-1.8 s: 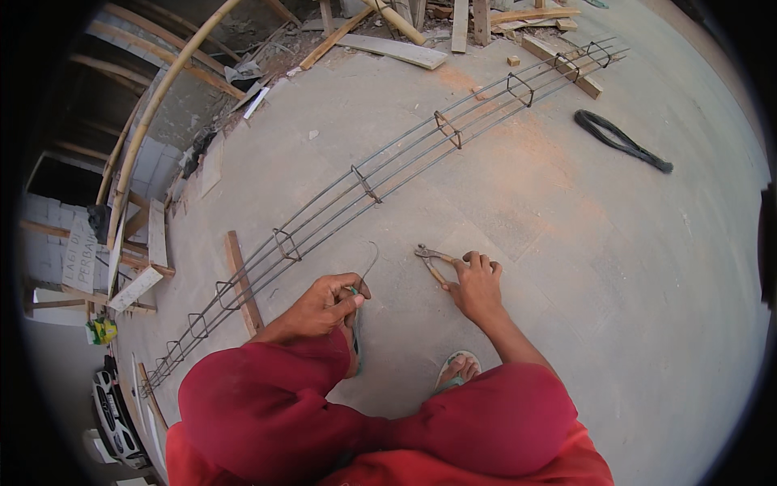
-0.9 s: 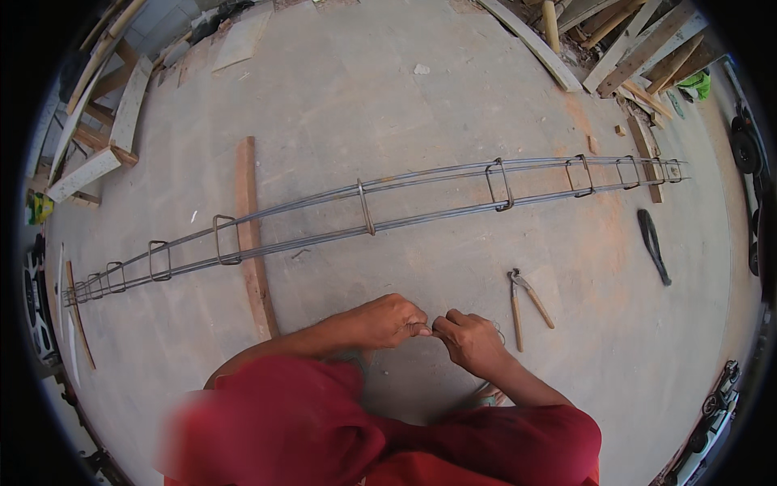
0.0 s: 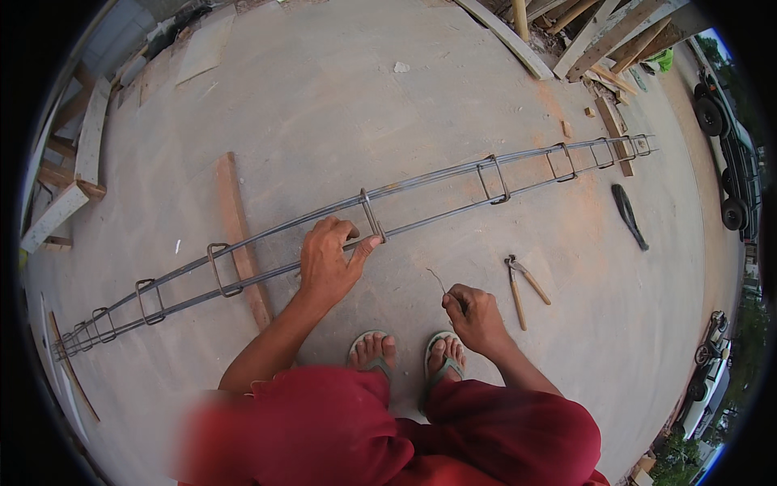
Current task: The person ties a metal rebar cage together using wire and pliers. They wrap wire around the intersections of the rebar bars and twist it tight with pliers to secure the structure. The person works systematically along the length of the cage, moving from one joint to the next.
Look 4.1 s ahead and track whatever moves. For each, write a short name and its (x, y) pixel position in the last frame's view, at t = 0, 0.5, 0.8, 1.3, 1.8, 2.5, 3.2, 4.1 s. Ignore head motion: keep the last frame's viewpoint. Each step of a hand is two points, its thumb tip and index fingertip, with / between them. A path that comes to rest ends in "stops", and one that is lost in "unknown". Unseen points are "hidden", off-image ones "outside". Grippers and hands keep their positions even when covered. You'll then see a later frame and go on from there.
piece of thin tie wire: (441, 286) (389, 275) (387, 270) (381, 255) (383, 270) (380, 248) (385, 215) (405, 252)
left hand: (378, 239)/(354, 236) (384, 244)/(365, 252) (382, 242)/(364, 243) (381, 236)/(368, 233) (376, 230)/(368, 233) (375, 230)/(365, 235) (390, 231)/(378, 237) (391, 230)/(380, 239)
right hand: (448, 300)/(449, 305) (394, 287)/(396, 286) (389, 276)/(389, 276) (379, 249)/(379, 248) (376, 255)/(375, 262) (378, 253)/(375, 260) (397, 221)/(399, 207) (391, 221)/(396, 223)

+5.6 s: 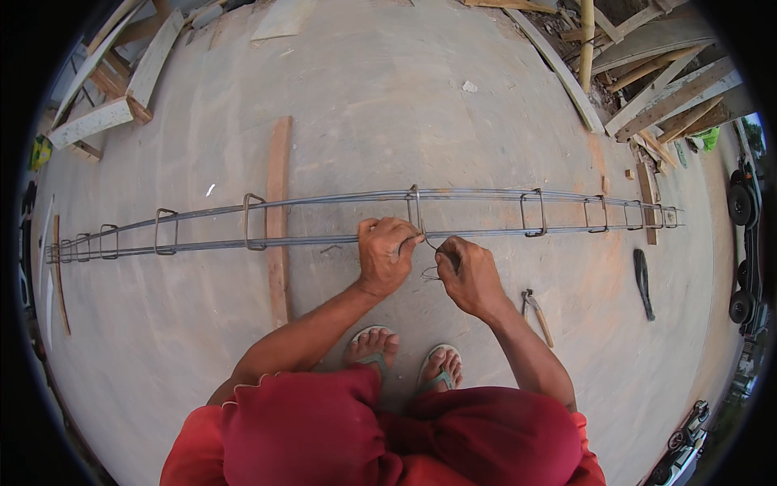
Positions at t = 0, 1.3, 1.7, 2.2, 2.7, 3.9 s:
pliers with rusty brown handles: (534, 313) (534, 313) (534, 313) (530, 310) (441, 273) (423, 236)
piece of thin tie wire: (431, 258) (414, 291) (426, 271) (426, 271) (426, 271) (434, 273)
left hand: (418, 237)/(417, 238) (414, 241)/(413, 236) (408, 251)/(411, 224) (424, 251)/(414, 175) (427, 249)/(423, 180) (429, 247)/(425, 178)
right hand: (440, 258)/(445, 259) (410, 249)/(411, 246) (521, 323)/(547, 304) (529, 323)/(534, 316) (504, 295)/(499, 269) (515, 249)/(497, 220)

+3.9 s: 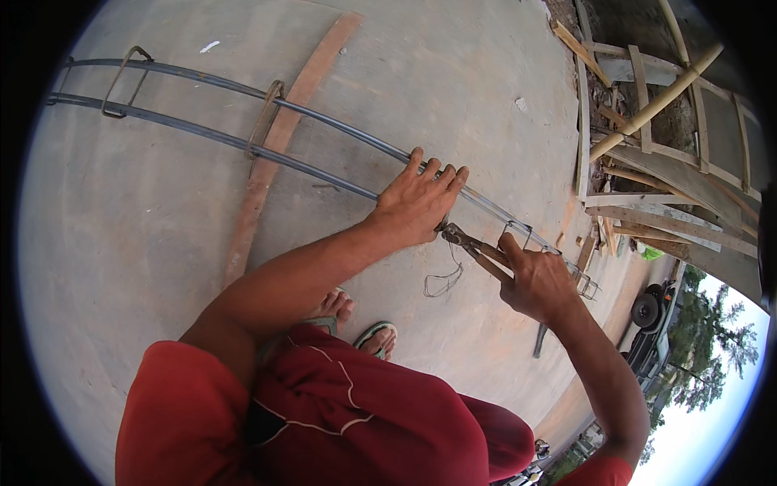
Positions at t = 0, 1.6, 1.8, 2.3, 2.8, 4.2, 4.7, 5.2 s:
pliers with rusty brown handles: (482, 253) (470, 268) (463, 269) (447, 273) (465, 275) (458, 280) (434, 314) (434, 314)
piece of thin tie wire: (447, 275) (439, 271) (417, 270) (407, 258) (430, 270) (480, 255) (480, 255) (443, 220)
left hand: (423, 231)/(459, 170) (425, 228)/(457, 171) (423, 228)/(452, 172) (420, 228)/(449, 170) (422, 229)/(453, 172) (421, 229)/(450, 173) (411, 230)/(444, 166) (410, 227)/(449, 164)
right hand: (508, 278)/(507, 248) (472, 303)/(486, 311) (457, 304)/(464, 325) (435, 304)/(433, 318) (453, 321)/(469, 327) (462, 310)/(463, 310) (449, 309)/(458, 291) (430, 223)/(429, 209)

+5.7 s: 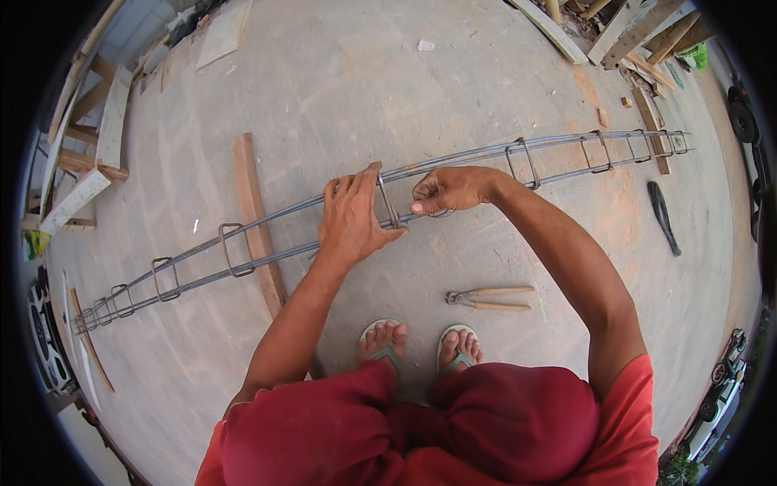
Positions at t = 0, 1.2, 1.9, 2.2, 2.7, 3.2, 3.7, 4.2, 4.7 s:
piece of thin tie wire: (430, 214) (405, 246) (406, 241) (400, 241) (400, 233) (436, 207) (401, 211) (400, 223) (425, 209)
left hand: (398, 233)/(376, 165) (381, 233)/(378, 215) (380, 202)/(377, 212) (379, 202)/(379, 211) (392, 208)/(387, 214) (393, 211)/(386, 217) stops
right hand: (411, 216)/(431, 214) (425, 270)/(434, 273) (415, 268)/(427, 269) (409, 268)/(421, 269) (405, 253)/(419, 253) (404, 201)/(422, 190) (406, 201)/(418, 191) (402, 246)/(402, 225) (418, 252)/(419, 227)

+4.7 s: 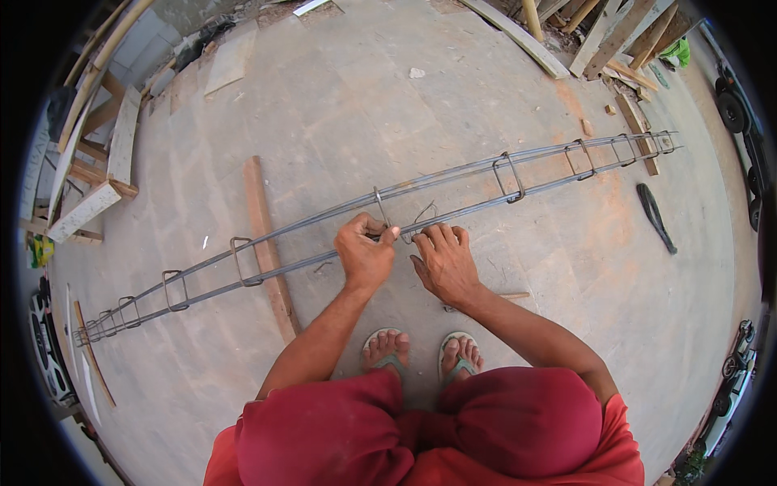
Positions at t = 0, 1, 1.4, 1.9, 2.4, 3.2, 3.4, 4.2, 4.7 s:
pliers with rusty brown handles: (500, 298) (500, 298) (500, 298) (500, 298) (500, 298) (500, 298) (500, 298) (488, 304) (492, 263)
piece of thin tie wire: (420, 220) (410, 259) (405, 251) (399, 245) (420, 261) (413, 258) (415, 295) (420, 272) (420, 272)
left hand: (394, 228)/(385, 233) (398, 229)/(389, 234) (399, 227)/(389, 234) (390, 225)/(389, 230) (396, 239)/(394, 231) (399, 238)/(395, 235) (400, 238)/(396, 236) (413, 246)/(377, 176) (412, 244)/(384, 178)
right hand: (416, 263)/(416, 239) (410, 253)/(413, 257) (418, 262)/(407, 246) (424, 260)/(418, 249) (412, 234)/(416, 237) (408, 246)/(419, 256) (385, 244)/(391, 252) (506, 322)/(507, 295) (499, 289)/(509, 287)

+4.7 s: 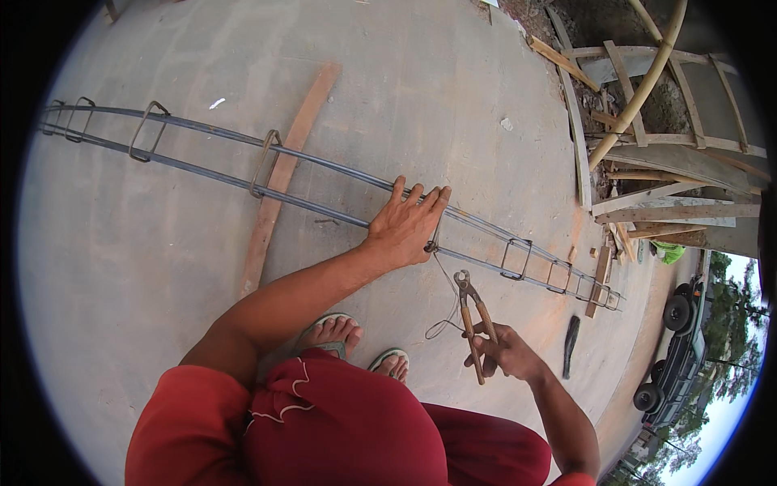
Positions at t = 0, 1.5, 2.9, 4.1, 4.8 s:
pliers with rusty brown handles: (474, 315) (473, 274) (465, 289) (439, 293) (424, 289)
piece of thin tie wire: (449, 298) (471, 245) (474, 288) (463, 317) (407, 327)
left hand: (419, 258)/(442, 190) (422, 256)/(444, 190) (420, 255)/(442, 193) (434, 313)/(431, 306) (419, 309)/(420, 302)
right hand: (474, 340)/(473, 340) (489, 312)/(512, 314) (474, 326)/(489, 319) (429, 331)/(426, 340) (409, 323)/(413, 323)

